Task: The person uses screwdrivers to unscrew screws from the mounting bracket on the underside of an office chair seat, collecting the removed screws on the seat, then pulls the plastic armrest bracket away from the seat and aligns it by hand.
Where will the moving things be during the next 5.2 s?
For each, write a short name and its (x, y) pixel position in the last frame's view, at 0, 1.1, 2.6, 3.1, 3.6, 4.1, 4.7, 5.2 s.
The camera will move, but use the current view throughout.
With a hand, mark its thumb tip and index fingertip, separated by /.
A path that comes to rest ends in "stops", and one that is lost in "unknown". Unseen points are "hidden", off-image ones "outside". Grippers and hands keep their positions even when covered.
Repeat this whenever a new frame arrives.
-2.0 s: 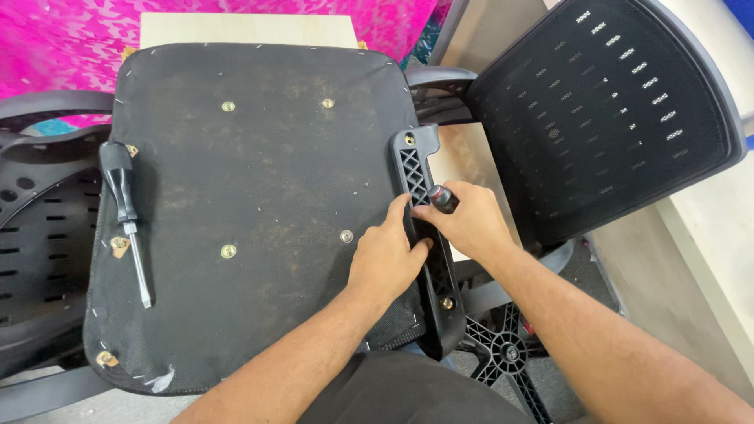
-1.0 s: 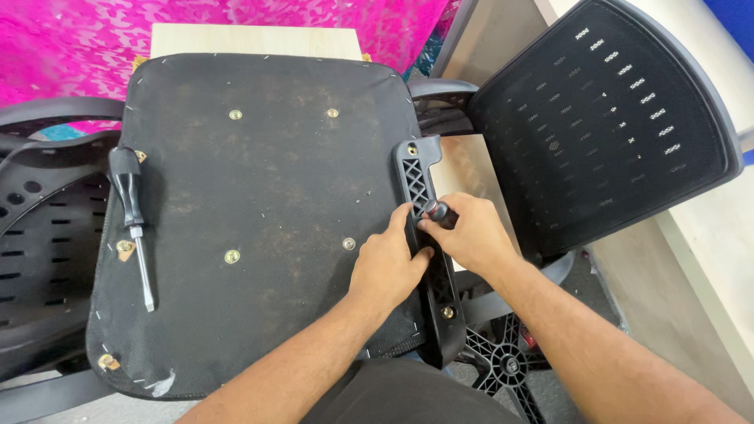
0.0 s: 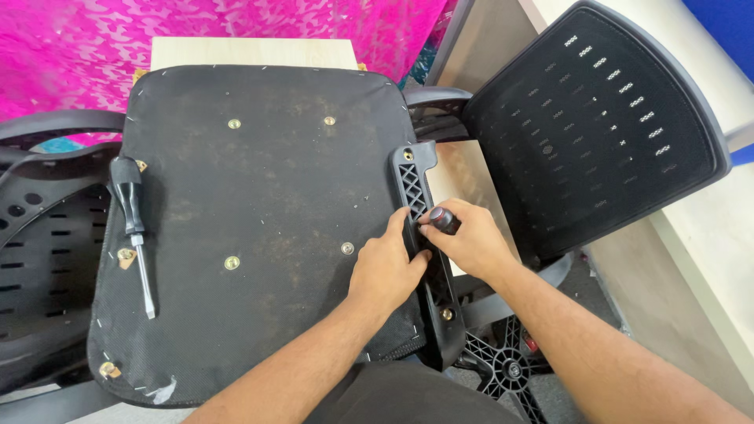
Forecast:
red and black screwdriver: (445, 221) (449, 224) (453, 224) (505, 178) (476, 184) (476, 185) (466, 180) (472, 177)
left hand: (425, 256)/(402, 211) (428, 257)/(405, 209) (427, 259)/(404, 209) (426, 256)/(403, 206) (428, 256)/(416, 216) stops
right hand: (419, 225)/(422, 218) (424, 227)/(428, 220) (426, 231)/(441, 238) (517, 157)/(529, 124) (480, 162)/(496, 133) (481, 162)/(498, 135) (475, 171)/(488, 124) (475, 156)/(483, 114)

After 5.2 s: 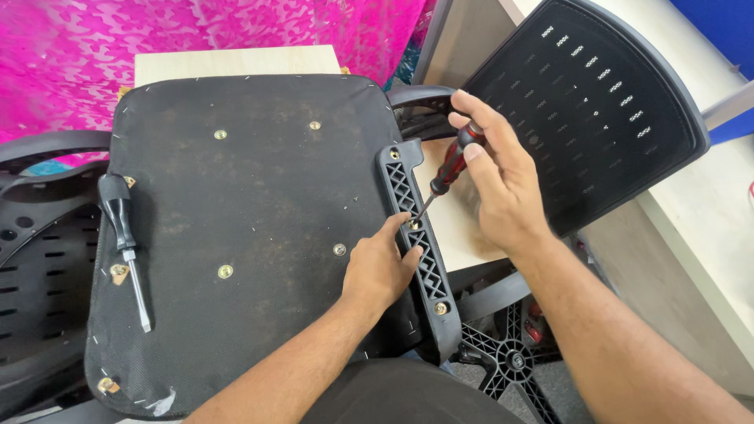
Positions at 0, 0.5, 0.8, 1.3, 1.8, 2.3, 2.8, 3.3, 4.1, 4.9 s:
right hand: (450, 151)/(454, 109) (453, 149)/(452, 106) (459, 157)/(457, 113) (457, 143)/(458, 98) (441, 158)/(450, 110) (450, 154)/(459, 101) (445, 157)/(443, 100) (443, 161)/(449, 98) (439, 164)/(447, 99) (438, 162)/(438, 118)

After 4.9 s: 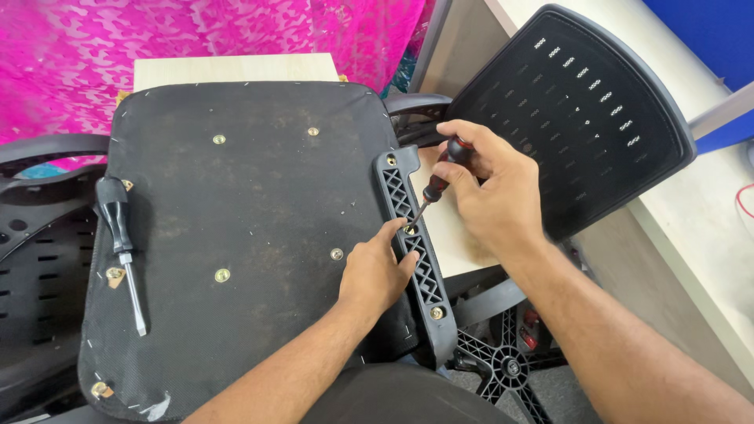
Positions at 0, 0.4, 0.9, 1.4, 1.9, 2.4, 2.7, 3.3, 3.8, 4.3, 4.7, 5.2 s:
red and black screwdriver: (439, 180) (441, 181) (451, 158) (427, 201) (437, 184) (421, 139) (440, 142) (413, 146) (421, 154) (414, 150) (413, 148) (431, 176)
black plastic armrest bracket: (418, 252) (420, 253) (418, 251) (416, 248) (413, 230) (420, 229) (418, 227) (418, 238) (416, 244) stops
left hand: (415, 257)/(401, 222) (415, 258)/(401, 223) (415, 256)/(402, 221) (391, 159)/(392, 156) (397, 140)/(383, 136) (396, 163)/(381, 140) (392, 159)/(380, 139) (393, 167)/(383, 145) (392, 169)/(392, 152) (399, 166)/(396, 154) (403, 162)/(394, 157) (404, 164)/(400, 153)
right hand: (438, 166)/(438, 123) (444, 168)/(447, 135) (456, 152)/(481, 101) (395, 210)/(399, 201) (403, 177)/(404, 177) (407, 143)/(406, 134) (396, 145)/(394, 139) (396, 152)/(397, 145) (399, 158)/(401, 152) (401, 158)/(404, 149) (399, 152)/(404, 151) (396, 153)/(402, 154)

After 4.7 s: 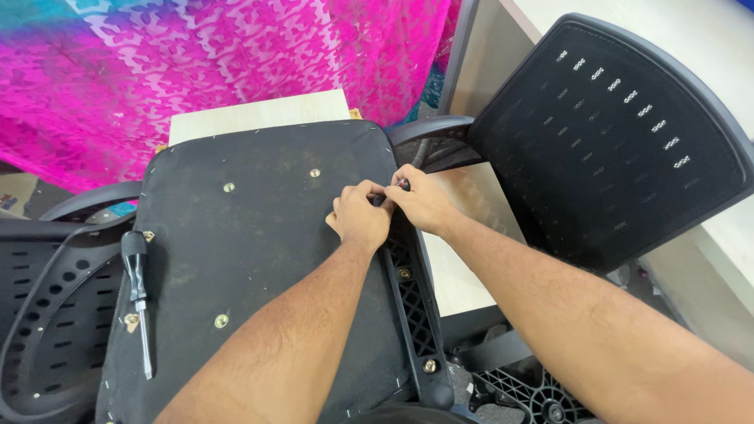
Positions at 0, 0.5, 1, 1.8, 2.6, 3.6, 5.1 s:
red and black screwdriver: (404, 185) (424, 212) (424, 214) (415, 138) (403, 143) stops
right hand: (390, 190)/(397, 188) (387, 192)/(395, 191) (386, 193)/(396, 191) (401, 121)/(405, 101) (389, 118)/(398, 100) (382, 119)/(393, 102) (378, 116)/(390, 95)

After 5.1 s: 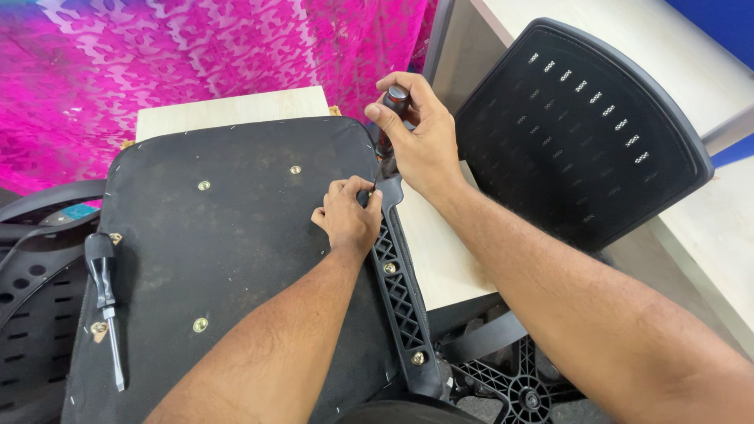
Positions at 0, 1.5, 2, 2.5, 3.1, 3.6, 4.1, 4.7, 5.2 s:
red and black screwdriver: (388, 134) (382, 134) (373, 142) (379, 130) (365, 135) (376, 127) stops
right hand: (367, 108)/(379, 87) (359, 116)/(358, 81) (360, 119)/(354, 77) (366, 120)/(357, 65) (345, 118)/(336, 72) (361, 123)/(354, 66) (367, 118)/(370, 81) (364, 119)/(365, 63) (362, 115)/(358, 69)

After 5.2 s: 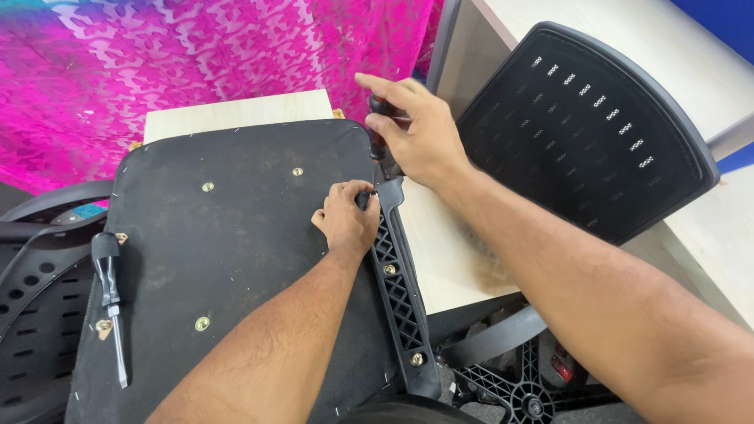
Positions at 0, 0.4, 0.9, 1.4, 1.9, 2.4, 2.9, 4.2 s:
right hand: (366, 123)/(362, 78) (368, 128)/(370, 79) (374, 126)/(372, 91) (371, 120)/(363, 61) (376, 125)/(380, 78) (375, 116)/(365, 61) (365, 124)/(370, 72) (365, 122)/(355, 72)

